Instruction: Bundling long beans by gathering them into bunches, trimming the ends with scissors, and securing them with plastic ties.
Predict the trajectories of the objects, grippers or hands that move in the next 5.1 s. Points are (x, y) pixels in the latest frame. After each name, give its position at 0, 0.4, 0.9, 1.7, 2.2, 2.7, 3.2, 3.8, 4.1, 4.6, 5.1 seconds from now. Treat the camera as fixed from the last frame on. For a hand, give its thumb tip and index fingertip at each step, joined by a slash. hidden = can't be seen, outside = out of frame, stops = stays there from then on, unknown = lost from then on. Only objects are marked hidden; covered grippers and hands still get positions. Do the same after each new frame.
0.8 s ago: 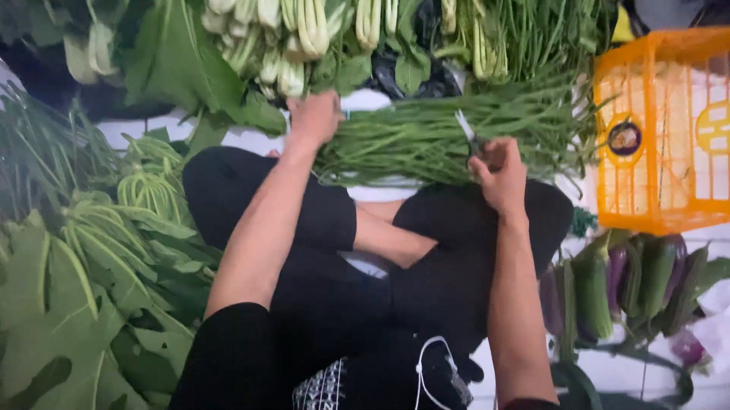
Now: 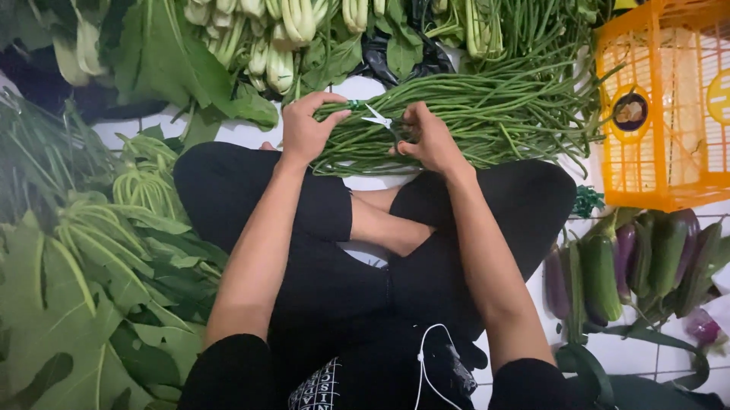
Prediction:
small scissors: (390, 125) (390, 124) (395, 125) (393, 126) (393, 128) (393, 132) (400, 129) (386, 118) (384, 112) (382, 100) (517, 93)
bunch of long beans: (462, 100) (465, 98) (466, 97) (463, 99) (463, 98) (463, 97) (463, 95) (465, 98) (460, 97) (466, 101) (445, 103)
green plastic tie: (356, 105) (357, 106) (362, 111) (362, 113) (364, 114) (365, 117) (362, 110) (365, 113) (371, 112) (372, 112) (479, 87)
left hand: (345, 108)/(344, 98) (348, 112)/(347, 102) (354, 115)/(353, 104) (352, 108)/(356, 106) (353, 107)/(357, 107) (357, 110)/(358, 109) (348, 104)/(351, 104) (353, 112)/(356, 112) (356, 113)/(357, 111) (366, 124)/(367, 121) (348, 119)/(343, 102)
right hand: (394, 151)/(404, 120) (400, 145)/(406, 118) (406, 142)/(410, 115) (403, 143)/(408, 122) (400, 145)/(408, 127) (404, 149)/(409, 126) (403, 145)/(405, 124) (388, 124)/(377, 107) (388, 119)/(378, 104) (381, 108)/(381, 92) (500, 90)/(514, 79)

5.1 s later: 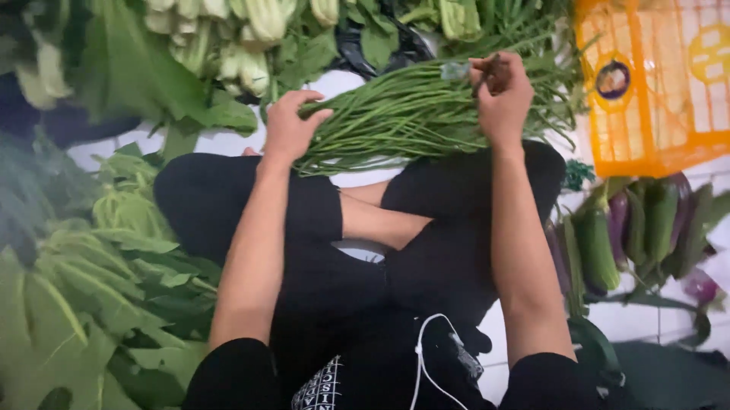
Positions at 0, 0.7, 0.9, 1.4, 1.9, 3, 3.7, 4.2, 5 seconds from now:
small scissors: (493, 75) (628, 176) (597, 183) (585, 185) (558, 139) (356, 126) (352, 135) (356, 133) (376, 119)
bunch of long beans: (422, 91) (447, 95) (439, 100) (433, 95) (430, 90) (420, 88) stops
green plastic tie: (454, 72) (620, 158) (587, 171) (578, 172) hidden hidden hidden hidden hidden
green plastic tie: hidden hidden hidden hidden hidden (307, 129) (314, 117) (318, 118) (332, 120)
left hand: (326, 115)/(319, 98) (323, 115)/(318, 103) (320, 123)/(311, 113) (320, 152)/(320, 110) (314, 143)/(319, 86) (288, 128)/(291, 135) (302, 121)/(303, 112) (305, 116)/(309, 109) (315, 121)/(316, 113)
right hand: (475, 74)/(489, 61) (621, 173)/(630, 168) (591, 192)/(599, 177) (582, 196)/(588, 177) (542, 139)/(556, 125) (359, 139)/(354, 124) (365, 154)/(365, 134) (368, 155)/(367, 128) (370, 128)/(372, 110)

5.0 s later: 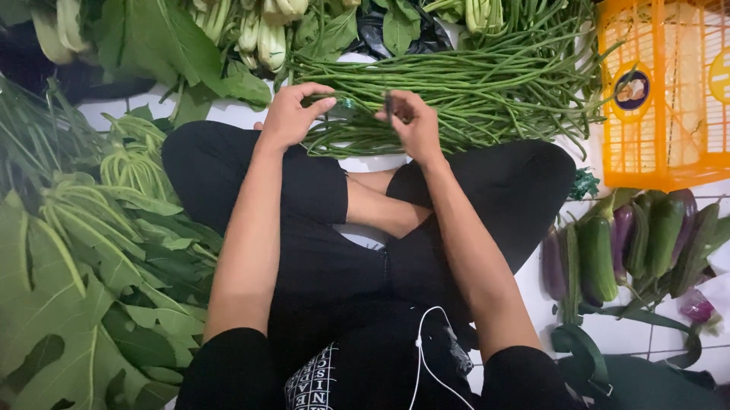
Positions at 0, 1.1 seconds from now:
green plastic tie: (346, 104) (363, 112)
left hand: (328, 103)/(330, 95) (349, 131)/(351, 119)

